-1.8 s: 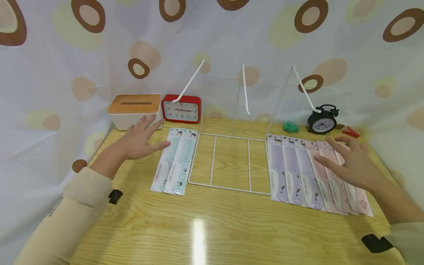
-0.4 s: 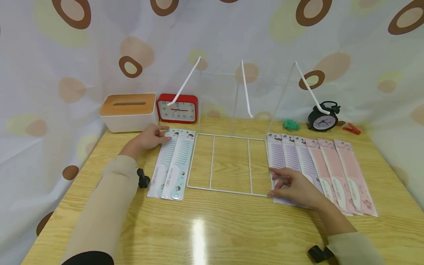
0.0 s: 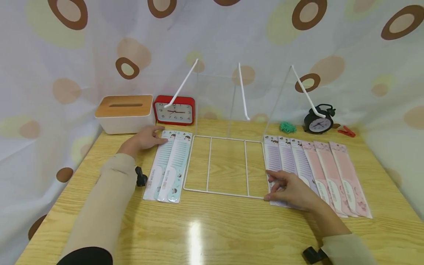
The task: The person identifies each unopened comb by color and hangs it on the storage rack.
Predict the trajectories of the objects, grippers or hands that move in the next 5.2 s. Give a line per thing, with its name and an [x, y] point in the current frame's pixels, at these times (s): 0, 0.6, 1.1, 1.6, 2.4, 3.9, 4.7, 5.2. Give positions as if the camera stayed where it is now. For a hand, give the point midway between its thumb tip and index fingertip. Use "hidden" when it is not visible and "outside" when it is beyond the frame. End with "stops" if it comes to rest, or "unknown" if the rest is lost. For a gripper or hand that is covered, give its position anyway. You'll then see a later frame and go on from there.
packaged light blue comb: [158, 165] [154, 180] [148, 177] [171, 157] [187, 126] [201, 98] stops
packaged light blue comb: [176, 166] [176, 166] [176, 166] [176, 166] [176, 166] [176, 166] [174, 177] [171, 183]
left hand: [173, 134] [159, 138] [155, 136] [169, 110] [184, 99] [182, 123] [184, 142] [180, 140]

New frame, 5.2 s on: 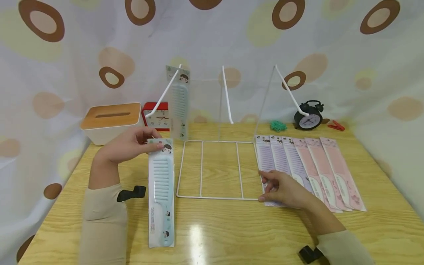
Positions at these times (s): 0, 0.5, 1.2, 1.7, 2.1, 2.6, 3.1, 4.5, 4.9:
packaged light blue comb: [162, 191] [159, 157] [163, 150] [158, 153] [175, 122] [173, 119] stops
packaged purple comb: [266, 163] [266, 163] [266, 163] [266, 163] [266, 163] [266, 163] [266, 163] [271, 172] [265, 163]
left hand: [169, 146] [154, 126] [160, 117] [160, 114] [167, 114] [169, 110] [167, 141] [188, 186] [188, 186]
right hand: [261, 182] [261, 182] [261, 183] [261, 182] [261, 182] [262, 183] [266, 166] [265, 139] [275, 122]

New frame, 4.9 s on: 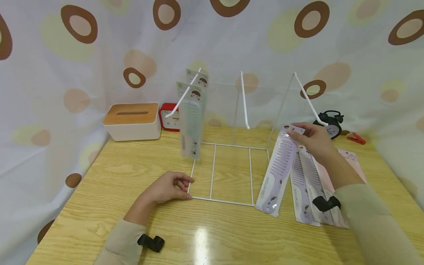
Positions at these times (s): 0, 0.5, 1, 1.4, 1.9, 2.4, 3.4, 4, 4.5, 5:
packaged purple comb: [279, 170] [278, 179] [246, 170] [247, 166] [240, 165] [237, 120] [235, 112] stops
packaged purple comb: [300, 184] [300, 184] [300, 184] [300, 184] [300, 184] [300, 184] [300, 184] [300, 183] [299, 188] [295, 193]
right hand: [290, 129] [293, 144] [254, 132] [253, 131] [252, 128] [252, 99] [271, 127] [292, 152] [288, 146] [294, 142]

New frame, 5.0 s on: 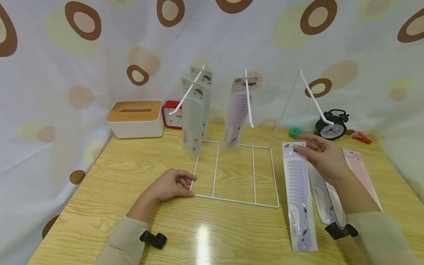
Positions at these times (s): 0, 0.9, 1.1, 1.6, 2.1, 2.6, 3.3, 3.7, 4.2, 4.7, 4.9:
packaged purple comb: [298, 194] [245, 168] [245, 161] [237, 132] [240, 129] stops
packaged purple comb: [319, 185] [319, 185] [319, 185] [319, 185] [319, 185] [319, 185] [319, 184] [317, 184] [317, 186] [305, 175] [297, 185]
right hand: [297, 141] [267, 127] [264, 125] [261, 110] [262, 108] [279, 123] [304, 147] [304, 149] [304, 139] [320, 125] [310, 139]

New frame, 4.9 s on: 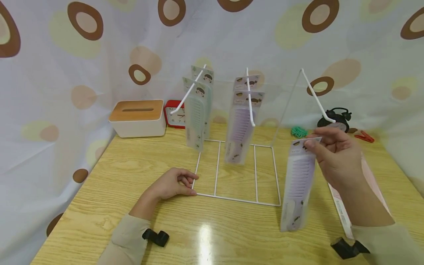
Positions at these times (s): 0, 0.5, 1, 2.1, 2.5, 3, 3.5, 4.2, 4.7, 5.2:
packaged purple comb: [299, 183] [249, 169] [247, 163] [241, 143] stops
packaged pink comb: [339, 202] [339, 202] [339, 202] [339, 202] [339, 202] [339, 202] [341, 191] [329, 186] [320, 153] [312, 152]
right hand: [312, 137] [269, 130] [263, 121] [278, 118] [297, 131] [319, 148] [319, 156] [331, 136] [351, 124] [339, 114]

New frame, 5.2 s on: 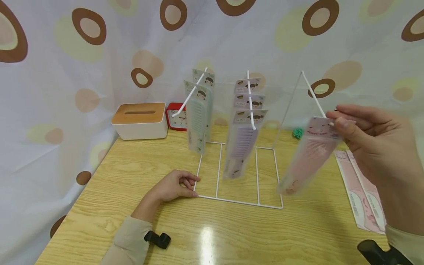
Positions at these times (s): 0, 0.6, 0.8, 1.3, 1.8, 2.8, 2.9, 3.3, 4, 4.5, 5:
packaged pink comb: [312, 155] [292, 125] [290, 112] stops
packaged pink comb: [355, 190] [355, 190] [355, 190] [355, 190] [355, 190] [357, 189] [356, 189] [350, 192] [339, 191] [334, 161] [317, 154]
right hand: [340, 117] [322, 92] [317, 84] [317, 82] [329, 115] [338, 153] [337, 155] [324, 160] [338, 141] [356, 134] [344, 118]

